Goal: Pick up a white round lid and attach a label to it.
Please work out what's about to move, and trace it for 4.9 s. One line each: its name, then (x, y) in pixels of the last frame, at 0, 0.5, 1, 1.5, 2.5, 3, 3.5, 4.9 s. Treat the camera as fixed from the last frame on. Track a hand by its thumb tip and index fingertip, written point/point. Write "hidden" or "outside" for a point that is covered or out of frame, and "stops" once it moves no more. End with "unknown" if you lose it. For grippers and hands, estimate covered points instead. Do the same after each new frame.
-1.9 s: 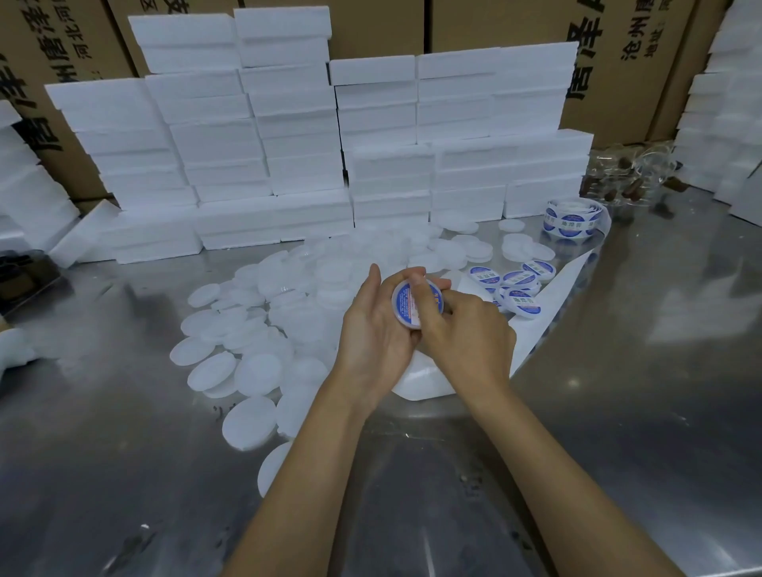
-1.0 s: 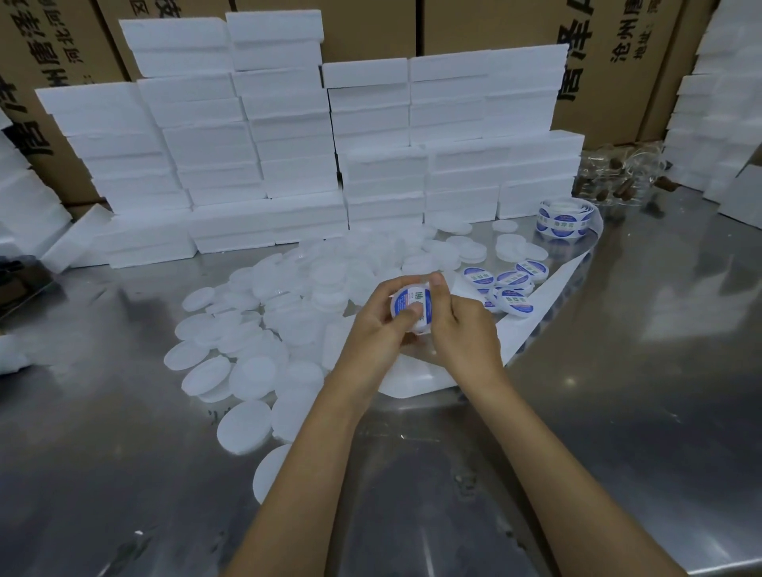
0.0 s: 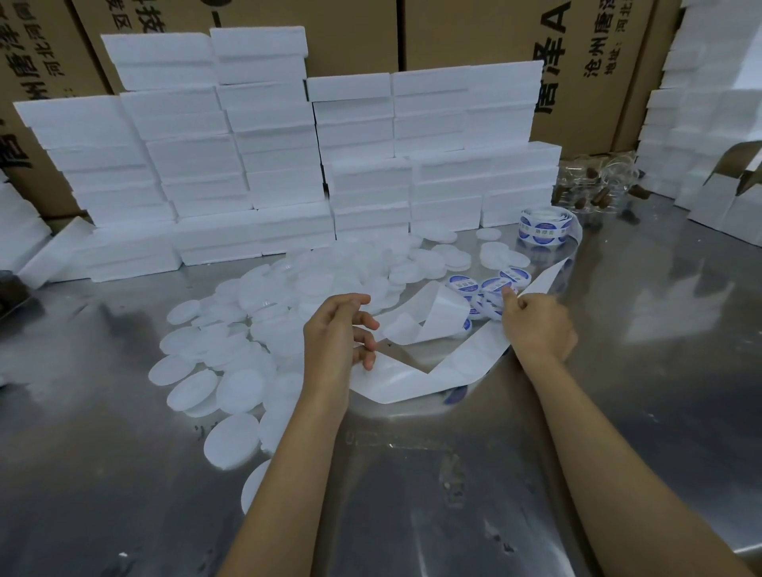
white round lid: hidden hidden hidden (329, 272) (342, 297) (389, 330) (381, 332) (376, 302)
round blue and white label: hidden hidden hidden hidden (442, 359) (432, 363) (428, 363) (378, 301)
white label backing strip: (464, 363) (464, 363) (464, 363) (464, 363) (415, 344) (422, 348) (410, 356) (412, 397)
left hand: (353, 306)/(371, 301) (294, 306)/(304, 291) (269, 314)/(278, 299) (283, 291)/(284, 278) (351, 291)/(358, 270) (407, 341)/(408, 315) (401, 343)/(400, 317) (325, 276)/(373, 277)
right hand: (512, 286)/(516, 325) (446, 270)/(453, 294) (311, 298)/(310, 287) (336, 265)/(332, 270) (428, 353)/(422, 352) (421, 363)/(416, 322) (424, 361)/(414, 348) (369, 303)/(372, 280)

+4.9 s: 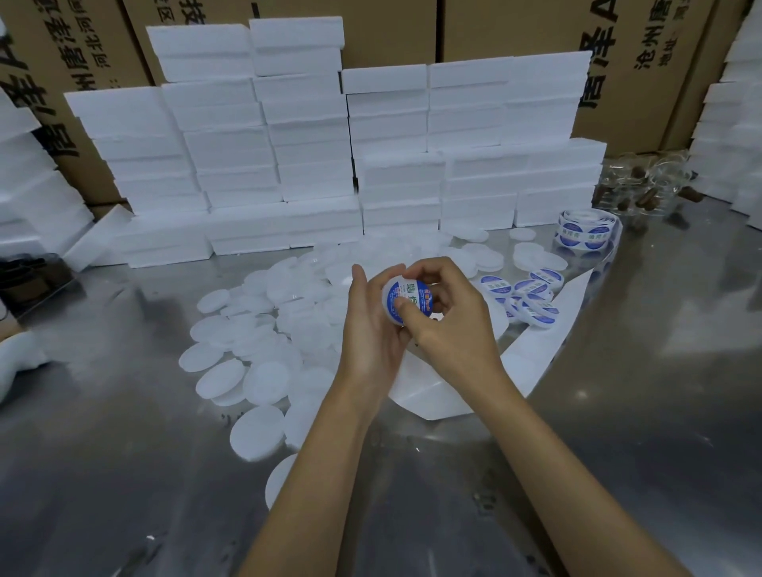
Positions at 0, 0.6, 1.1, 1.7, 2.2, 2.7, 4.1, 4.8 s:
white round lid: (406, 300) (411, 297) (409, 293) (431, 302) (430, 309) (414, 316) (520, 334) (520, 334)
round blue and white label: (410, 299) (414, 297) (410, 292) (432, 300) (430, 309) (414, 316) (520, 334) (520, 334)
left hand: (356, 271)/(404, 274) (381, 268)/(421, 272) (367, 269)/(409, 263) (386, 269)/(435, 277) (434, 299)/(442, 282) (388, 279)/(419, 286) (304, 296)/(320, 286) (395, 274)/(392, 248)
right hand: (400, 301)/(405, 277) (405, 300)/(414, 272) (392, 302)/(437, 290) (408, 294)/(456, 312) (452, 277)/(460, 316) (419, 301)/(441, 343) (413, 277)/(427, 291) (401, 283)/(398, 306)

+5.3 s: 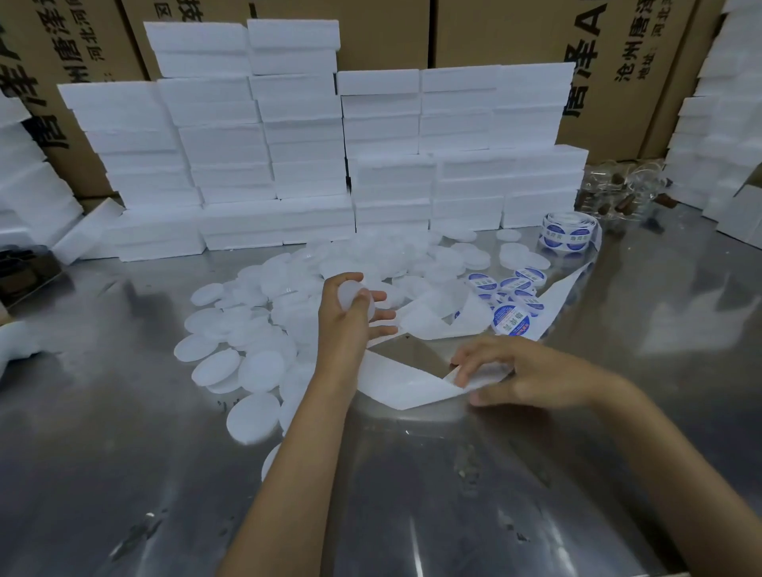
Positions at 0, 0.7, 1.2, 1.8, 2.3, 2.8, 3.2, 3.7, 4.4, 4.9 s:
white round lid: (355, 300) (410, 319) (401, 316) (401, 320) (406, 320) (396, 306) (407, 304) (406, 301) (414, 302) (419, 293)
round blue and white label: hidden (453, 358) (448, 348) (450, 352) (486, 305) (404, 298) (410, 301) (407, 300) (414, 302) (419, 290)
white label backing strip: (446, 387) (449, 358) (429, 358) (429, 363) (467, 356) (444, 400) stops
left hand: (364, 289)/(364, 272) (439, 337)/(428, 295) (429, 324)/(417, 296) (431, 327)/(410, 299) (438, 320)/(421, 304) (387, 284)/(405, 276) (395, 288)/(415, 269) (396, 284)/(414, 274) (403, 277)/(427, 270) (419, 291)/(405, 278)
right hand: (467, 402)/(455, 388) (453, 359)/(441, 323) (447, 352)/(440, 331) (449, 350)/(446, 342) (487, 308)/(491, 286) (405, 300)/(406, 277) (406, 304)/(410, 280) (407, 301)/(407, 279) (421, 286)/(436, 325) (422, 291)/(444, 330)

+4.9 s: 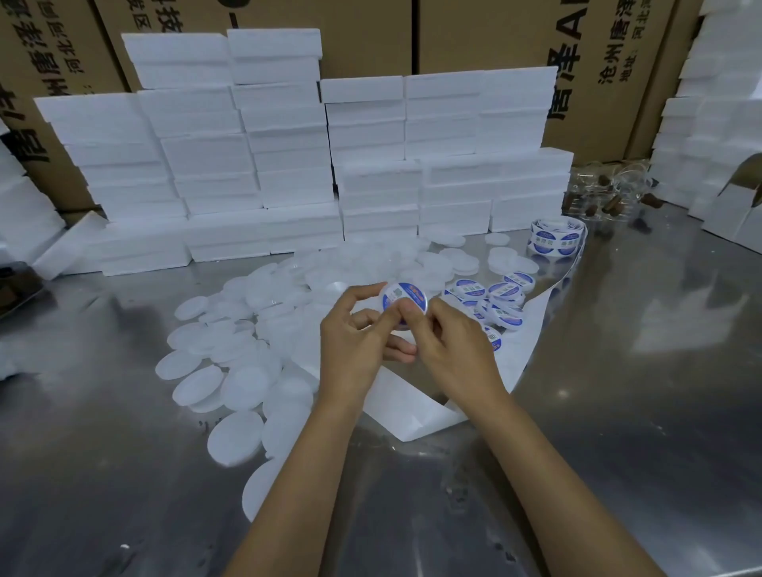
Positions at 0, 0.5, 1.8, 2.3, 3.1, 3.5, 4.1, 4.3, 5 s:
white round lid: (404, 303) (406, 312) hidden (588, 328) stops
white round lid: hidden hidden hidden hidden (399, 312) (387, 317) (427, 338) (424, 341) (426, 349)
round blue and white label: (404, 301) (406, 310) hidden (588, 325) stops
white label backing strip: (423, 418) (423, 418) (423, 418) (423, 418) (423, 418) (460, 413) (446, 374) (443, 379) (445, 386)
left hand: (402, 302)/(389, 289) (402, 309)/(403, 286) (362, 303)/(373, 299) (344, 299)/(357, 295) (395, 305)/(406, 298) (383, 319)/(387, 293) (421, 334)/(435, 310) (417, 338)/(432, 314) (419, 343)/(436, 319)
right hand: (406, 302)/(429, 341) (416, 304)/(436, 339) (554, 294)/(544, 290) (438, 295)/(427, 280) (423, 316)/(407, 305) (483, 439)/(445, 402) (449, 375)/(454, 348) (453, 386)/(445, 355) (468, 391)/(462, 375)

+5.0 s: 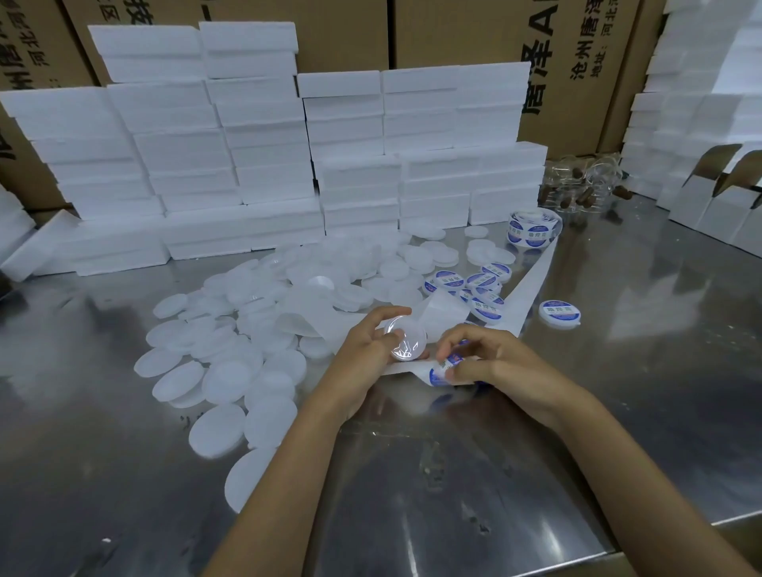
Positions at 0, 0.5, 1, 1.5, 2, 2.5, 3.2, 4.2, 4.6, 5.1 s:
white round lid: (405, 338) (386, 319) (388, 308) (394, 307) (394, 307) (395, 307) (401, 312) (399, 310) (437, 284) (553, 309)
round blue and white label: (445, 371) (461, 296) (398, 301) (398, 304) (394, 306) (395, 307) (401, 312) (399, 310) (437, 284) (552, 306)
white label backing strip: (420, 370) (417, 404) stops
left hand: (399, 332)/(414, 309) (378, 319)/(390, 294) (375, 295)/(389, 283) (380, 296)/(394, 279) (376, 298)/(391, 282) (384, 294)/(400, 283) (393, 315)/(394, 288) (387, 292)/(383, 298) (413, 326)/(399, 282) (384, 308)/(388, 291)
right hand: (444, 376)/(439, 361) (463, 302)/(462, 274) (393, 306)/(400, 283) (390, 307)/(398, 284) (388, 308)/(411, 265) (417, 291)/(424, 318) (423, 292)/(431, 318) (406, 300)/(419, 333) (457, 279)/(435, 312) (567, 316)/(558, 305)

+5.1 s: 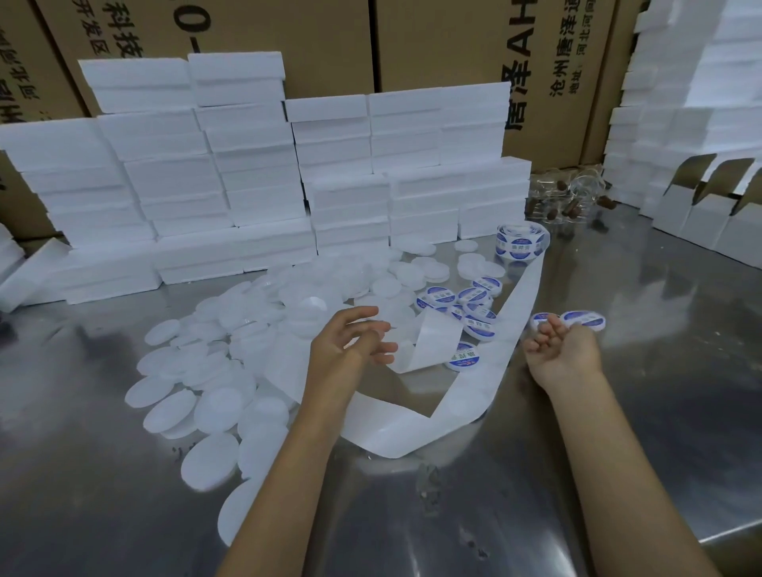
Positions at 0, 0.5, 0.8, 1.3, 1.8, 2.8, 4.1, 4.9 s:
white round lid: hidden hidden hidden (377, 296) (342, 341) (386, 382) (388, 383) (357, 327)
round blue and white label: hidden hidden hidden hidden hidden (438, 358) (460, 341) (361, 322)
white label backing strip: (431, 426) (431, 426) (431, 426) (431, 426) (431, 426) (409, 350) (425, 368) (415, 426)
left hand: (375, 329)/(378, 312) (355, 336)/(365, 324) (353, 334)/(366, 323) (346, 308)/(345, 302) (337, 320)/(354, 310) (421, 361)/(415, 376) (422, 374)/(406, 387) (310, 292)/(363, 293)
right hand: (557, 328)/(548, 319) (446, 286)/(438, 294) (383, 317)/(398, 307) (387, 283)/(385, 294) (441, 421)/(421, 396) (433, 367)/(423, 345) (474, 341)/(472, 336) (359, 321)/(360, 303)

